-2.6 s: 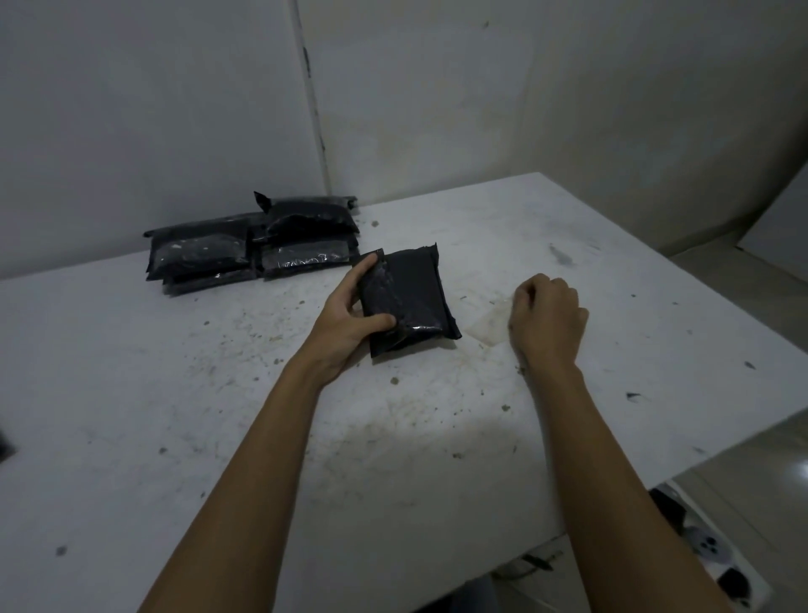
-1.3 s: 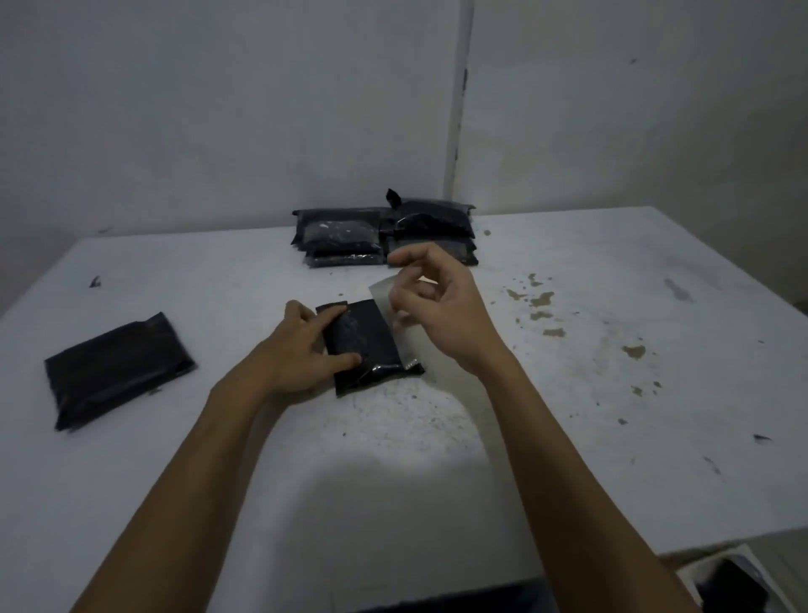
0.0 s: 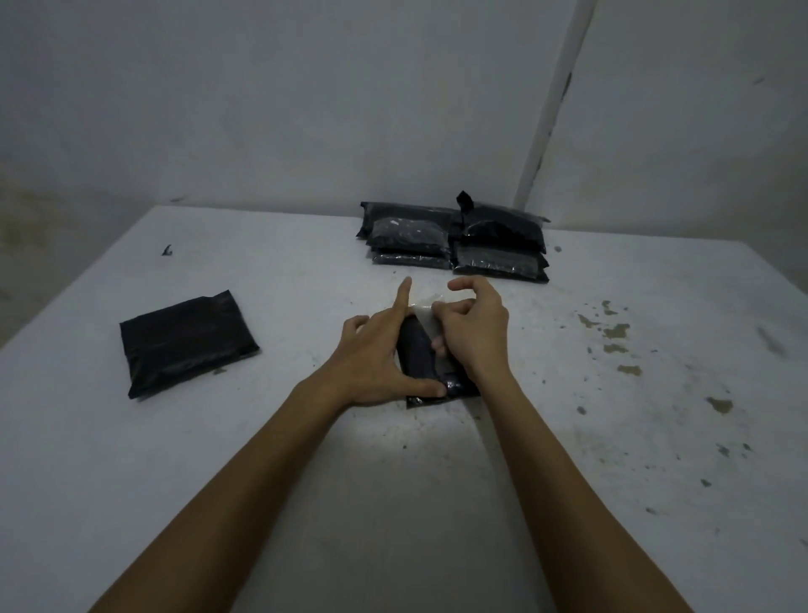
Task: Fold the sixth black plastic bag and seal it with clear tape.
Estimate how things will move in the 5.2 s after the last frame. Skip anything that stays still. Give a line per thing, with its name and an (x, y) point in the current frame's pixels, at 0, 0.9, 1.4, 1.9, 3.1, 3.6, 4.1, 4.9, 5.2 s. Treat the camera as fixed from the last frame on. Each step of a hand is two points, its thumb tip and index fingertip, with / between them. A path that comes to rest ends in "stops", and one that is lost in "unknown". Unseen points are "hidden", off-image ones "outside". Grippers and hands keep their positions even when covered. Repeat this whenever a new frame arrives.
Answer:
black plastic bag: (432, 360) (424, 362) (428, 364) (430, 359) (436, 355) (437, 355) (430, 356) (413, 350) (413, 348)
strip of clear tape: (429, 329) (422, 332) (426, 335) (431, 341) (437, 345) (434, 342) (428, 340) (420, 337) (417, 339)
left hand: (444, 386)/(410, 280) (444, 387)/(422, 313) (441, 386)/(420, 308) (438, 386)/(419, 310) (431, 342)/(415, 305) (448, 365)/(415, 306) (444, 369)/(416, 308) (381, 341)/(405, 328) (415, 365)/(421, 321)
right hand: (444, 302)/(452, 288) (443, 309)/(445, 290) (430, 317)/(438, 294) (430, 350)/(444, 313) (432, 369)/(438, 323) (458, 355)/(450, 349) (416, 327)/(425, 322) (429, 336)/(453, 307) (424, 354)/(428, 313)

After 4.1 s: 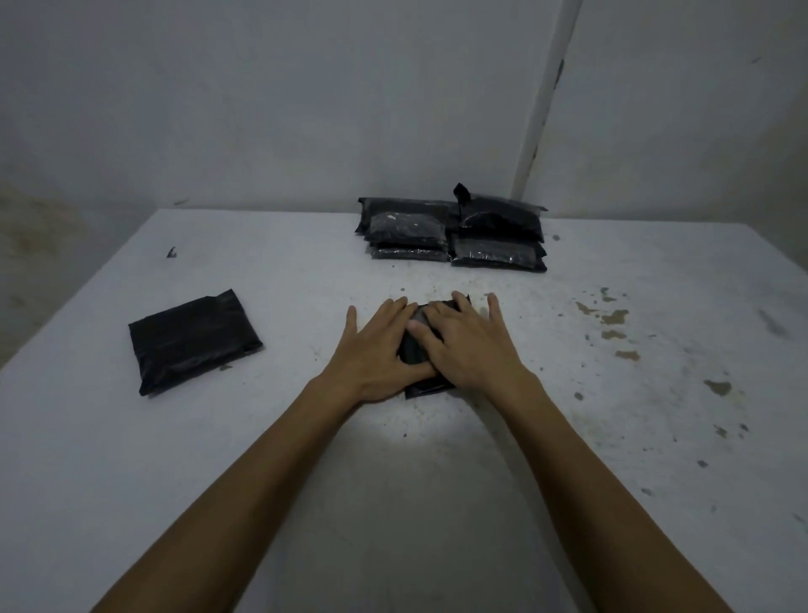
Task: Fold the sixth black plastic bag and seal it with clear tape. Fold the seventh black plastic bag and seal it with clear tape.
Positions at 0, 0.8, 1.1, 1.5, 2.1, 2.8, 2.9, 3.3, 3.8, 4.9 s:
black plastic bag: (429, 348) (412, 342) (412, 340) (411, 342) (417, 344) (407, 344) (404, 328) (333, 255) (307, 226) (309, 229)
black plastic bag: (194, 340) (194, 340) (194, 340) (194, 340) (194, 340) (194, 340) (194, 340) (194, 340) (194, 340) (285, 312)
strip of clear tape: (427, 332) (419, 329) (416, 332) (411, 335) (407, 335) (401, 334) (396, 320) (331, 243) (299, 217) (310, 219)
left hand: (442, 359)/(415, 300) (380, 334)/(404, 321) (414, 357)/(419, 313) (417, 368)/(390, 315) (421, 374)/(419, 320) (386, 376)/(380, 327) (383, 356)/(375, 315) (313, 255)/(296, 241) (267, 244)/(268, 233) (243, 297)/(214, 292)
right hand: (414, 319)/(424, 314) (427, 328)/(451, 299) (422, 345)/(426, 305) (421, 353)/(433, 307) (413, 360)/(430, 313) (419, 364)/(429, 318) (415, 348)/(424, 307) (352, 277)/(357, 243) (312, 237)/(317, 224) (315, 320)/(321, 311)

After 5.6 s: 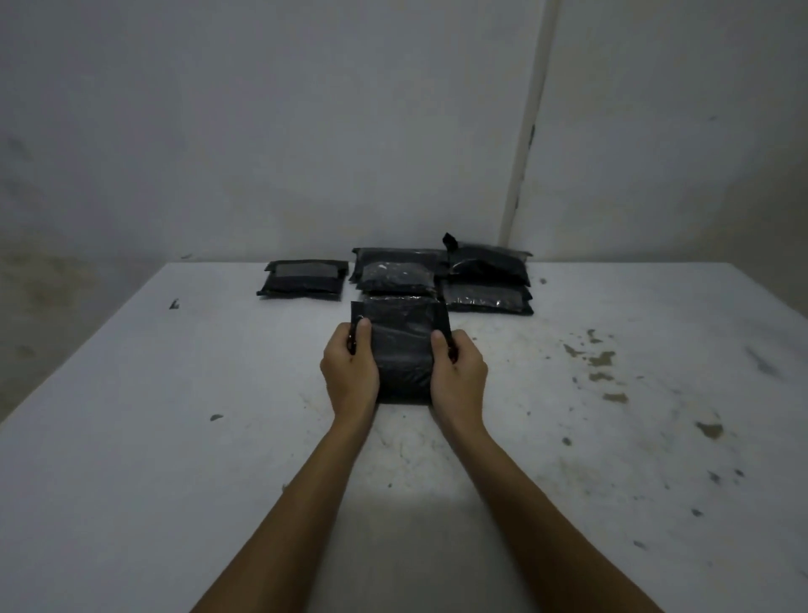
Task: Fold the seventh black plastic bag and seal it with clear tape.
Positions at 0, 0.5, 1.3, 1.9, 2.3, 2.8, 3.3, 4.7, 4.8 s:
black plastic bag: (403, 351) (402, 351) (406, 367) (410, 390) (413, 399) (415, 411) (489, 366) (531, 367) (532, 367)
left hand: (361, 322)/(373, 345) (371, 340)/(378, 339) (359, 361)/(366, 352) (347, 366)/(367, 366) (370, 388)/(377, 372) (419, 396)/(440, 382) (487, 357)/(503, 339) (526, 357)/(541, 339) (527, 356)/(540, 339)
right hand: (439, 332)/(432, 353) (447, 334)/(436, 354) (450, 360)/(438, 358) (456, 369)/(447, 364) (452, 361)/(440, 363) (448, 369)/(439, 352) (538, 372)/(551, 342) (575, 389)/(605, 359) (573, 384)/(605, 355)

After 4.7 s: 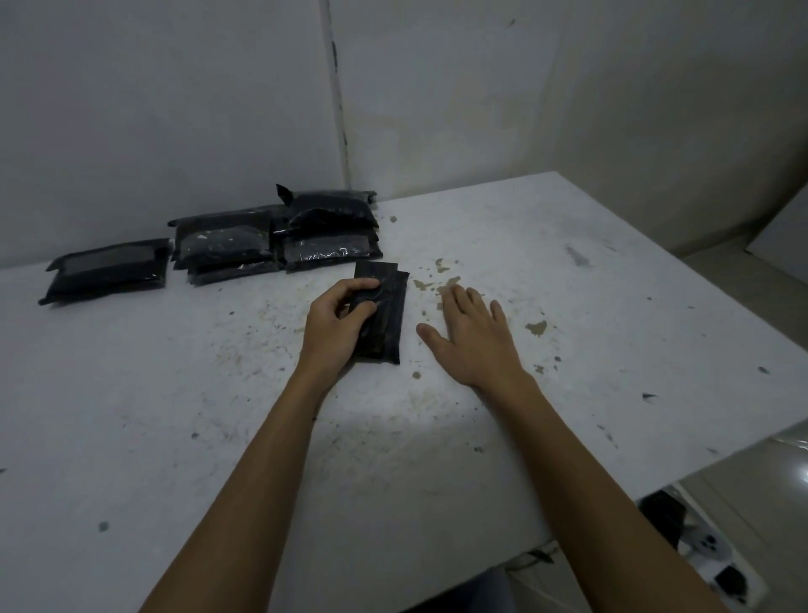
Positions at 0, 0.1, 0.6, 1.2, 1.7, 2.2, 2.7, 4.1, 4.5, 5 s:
black plastic bag: (377, 312) (379, 311) (397, 281) (399, 257) (345, 249) (343, 249) (339, 296) (439, 376) (455, 323) (461, 270)
left hand: (369, 304)/(378, 282) (370, 302)/(379, 282) (391, 271)/(400, 253) (392, 250)/(402, 229) (333, 246)/(342, 223) (330, 247)/(338, 223) (324, 291)/(336, 267) (427, 359)/(442, 340) (451, 313)/(457, 289) (456, 262)/(460, 241)
right hand: (423, 322)/(449, 286) (421, 318)/(450, 282) (432, 276)/(455, 251) (449, 256)/(464, 235) (404, 262)/(413, 233) (375, 282)/(376, 253) (380, 318)/(384, 284) (503, 372)/(541, 329) (512, 318)/(552, 289) (510, 263)/(542, 244)

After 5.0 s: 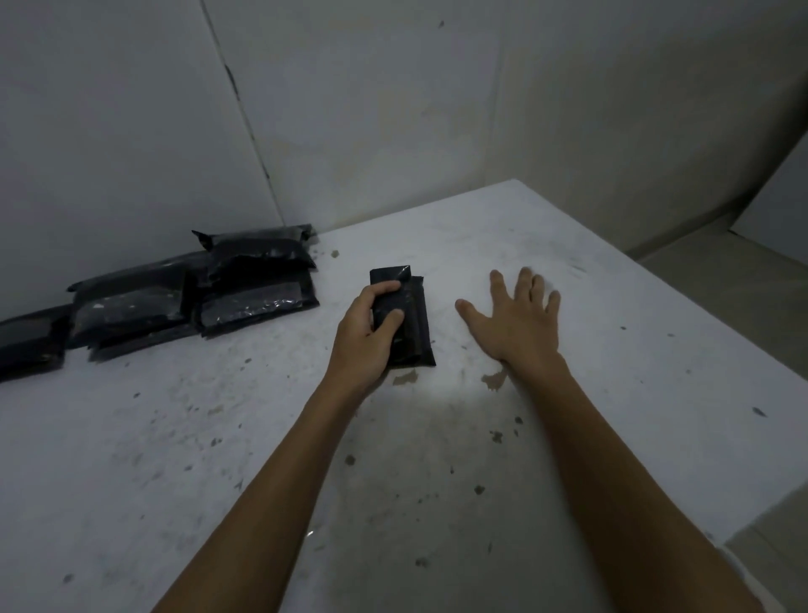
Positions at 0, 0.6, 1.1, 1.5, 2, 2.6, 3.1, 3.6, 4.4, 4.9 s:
black plastic bag: (403, 317) (380, 302) (347, 317) (259, 364) (228, 411) (229, 412) (232, 413) (222, 465) (202, 482) (170, 475)
left hand: (396, 309)/(399, 283) (367, 294)/(371, 272) (333, 314)/(334, 289) (240, 362)/(243, 332) (204, 412)/(205, 379) (206, 416)/(207, 383) (208, 419)/(209, 385) (201, 463)/(204, 428) (178, 484)/(183, 447) (144, 481)/(149, 444)
right hand: (463, 300)/(500, 271) (445, 293)/(458, 263) (412, 338)/(431, 304) (306, 485)/(310, 421) (273, 591)/(265, 561) (266, 589)/(264, 575) (268, 567)/(279, 548) (285, 587)/(309, 538) (275, 594)/(305, 565) (212, 588)/(270, 479)

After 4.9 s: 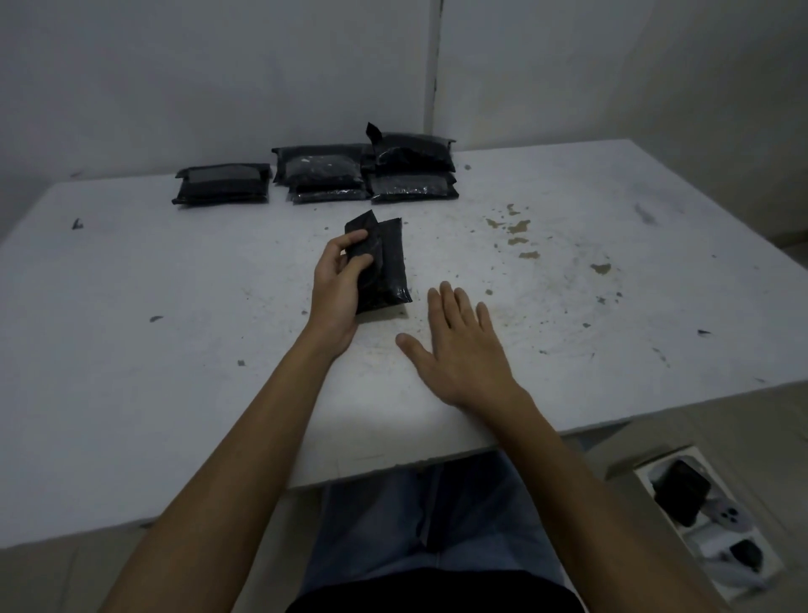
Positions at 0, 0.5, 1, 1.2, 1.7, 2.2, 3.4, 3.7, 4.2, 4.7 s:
black plastic bag: (377, 263) (378, 263) (380, 263) (380, 264) (383, 264) (383, 267) (395, 269) stops
left hand: (364, 260)/(368, 239) (365, 259)/(369, 237) (366, 261)/(369, 239) (367, 261)/(370, 240) (369, 262)/(373, 240) (370, 263)/(374, 240) (383, 263)/(387, 240) stops
right hand: (404, 332)/(437, 287) (417, 351)/(436, 305) (424, 358)/(453, 307) (432, 346)/(469, 300) (443, 328)/(487, 289) (470, 308)/(491, 308) (515, 315)/(509, 298) (507, 312)/(500, 301) (499, 314)/(504, 293) (503, 313)/(502, 320)

